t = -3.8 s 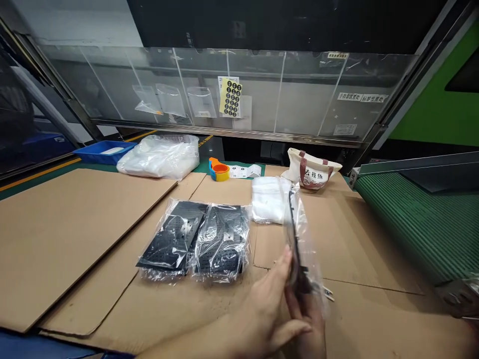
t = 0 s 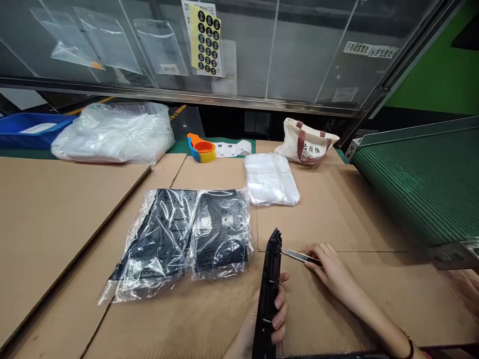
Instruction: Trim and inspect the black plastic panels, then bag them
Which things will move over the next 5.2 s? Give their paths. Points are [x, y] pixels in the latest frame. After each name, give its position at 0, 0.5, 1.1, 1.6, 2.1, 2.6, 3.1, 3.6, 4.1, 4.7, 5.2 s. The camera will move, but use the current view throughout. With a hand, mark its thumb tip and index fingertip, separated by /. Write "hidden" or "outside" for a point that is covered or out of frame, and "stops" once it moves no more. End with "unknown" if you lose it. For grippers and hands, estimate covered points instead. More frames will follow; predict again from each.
black perforated plastic panel: [268, 294] [271, 296] [273, 296] [271, 296] [272, 296] [271, 295] [308, 295] [306, 233] [303, 243] [307, 235] [304, 234]
silver utility knife: [302, 257] [309, 254] [301, 252] [300, 247] [300, 257] [358, 247] [316, 242] [340, 272] [340, 272] [340, 272] hidden
left hand: [271, 283]/[286, 276] [270, 283]/[282, 278] [271, 281]/[283, 279] [273, 281]/[282, 278] [272, 280]/[283, 278] [272, 281]/[279, 277] [292, 327]/[296, 291] [291, 261]/[261, 217] [274, 275]/[251, 233] [278, 269]/[254, 225] [270, 259]/[251, 225]
right hand: [307, 258]/[306, 258] [318, 260]/[304, 252] [315, 263]/[298, 245] [313, 258]/[299, 239] [316, 264]/[300, 246] [352, 255]/[347, 246] [330, 243]/[320, 237] [350, 219]/[332, 216] [341, 225]/[328, 223] [344, 221]/[330, 220] [350, 222]/[331, 222]

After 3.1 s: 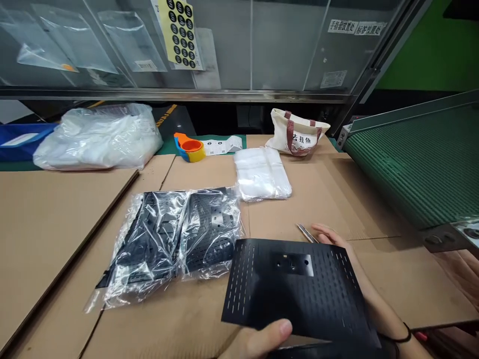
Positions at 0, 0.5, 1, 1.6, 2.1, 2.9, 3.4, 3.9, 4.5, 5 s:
black perforated plastic panel: [298, 289] [294, 227] [292, 237] [296, 229] [294, 228] [294, 228] [284, 227] [291, 237] [294, 235] [295, 236]
silver utility knife: [308, 234] [333, 260] stops
left hand: [280, 322]/[288, 285] [277, 257]/[249, 214] [265, 271]/[241, 230] [267, 265]/[242, 223] [259, 255]/[240, 223] [260, 252]/[240, 221] [254, 250]/[230, 223] [253, 264]/[229, 224] [260, 263]/[234, 225] [262, 261]/[237, 223]
right hand: [320, 235]/[312, 229] [338, 209]/[321, 207] [330, 216]/[318, 215] [335, 211]/[321, 212] [340, 213]/[322, 213] [348, 216]/[324, 217] [329, 225]/[319, 218] [339, 231]/[323, 223] stops

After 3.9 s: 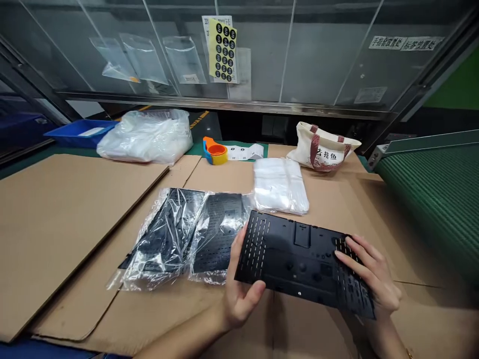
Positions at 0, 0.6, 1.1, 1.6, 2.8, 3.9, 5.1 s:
black perforated plastic panel: [303, 261] [307, 259] [308, 260] [310, 260] [313, 261] [300, 243] [346, 219]
left hand: [259, 281]/[241, 233] [266, 281]/[245, 235] [269, 279]/[249, 233] [268, 278]/[249, 232] [269, 277]/[252, 231] [258, 272]/[240, 236] [271, 205]/[271, 208]
right hand: [361, 267]/[343, 254] [358, 265]/[342, 251] [359, 266]/[344, 254] [363, 267]/[360, 256] [362, 264]/[355, 251] [323, 261]/[318, 254] [359, 236]/[356, 229]

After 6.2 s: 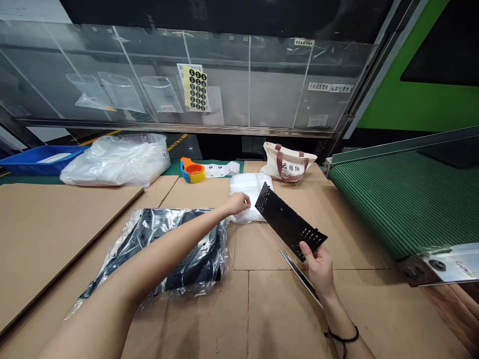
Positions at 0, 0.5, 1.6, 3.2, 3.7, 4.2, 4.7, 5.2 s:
black perforated plastic panel: [289, 222] [279, 227] [284, 224] [275, 257] [252, 256] [282, 246] [274, 240] [295, 232]
clear plastic bag: [249, 196] [251, 196] [251, 195] [256, 224] [240, 252] [281, 248] [272, 246] [293, 236]
left hand: [253, 206]/[249, 207] [253, 206]/[250, 206] [247, 182]/[244, 185] [272, 242]/[271, 229] [281, 276]/[286, 262] [274, 322]/[288, 291] [264, 309]/[267, 284] outside
right hand: [300, 241]/[299, 232] [288, 249]/[287, 248] [294, 241]/[292, 239] [278, 286]/[274, 270] [263, 294]/[260, 275] unknown

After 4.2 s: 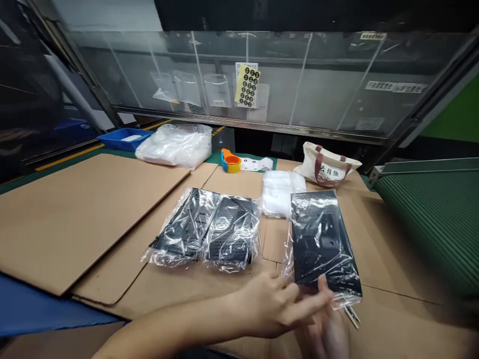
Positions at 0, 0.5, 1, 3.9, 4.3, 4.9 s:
black perforated plastic panel: [323, 242] [316, 235] [342, 231] [180, 226] stops
clear plastic bag: [322, 244] [313, 240] [340, 235] [179, 227] stops
left hand: [309, 310]/[327, 285] [308, 292]/[306, 273] [303, 346]/[291, 351] [219, 217]/[207, 198] [235, 231]/[232, 216] [236, 229]/[229, 213]

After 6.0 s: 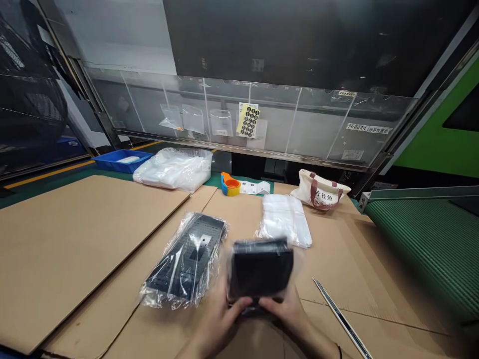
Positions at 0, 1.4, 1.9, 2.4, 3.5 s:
stack of bagged black panels: [260, 271] [259, 246] stops
black perforated plastic panel: hidden outside outside outside [466, 206]
right hand: [258, 292]/[258, 273] [343, 309]/[325, 281] outside outside outside

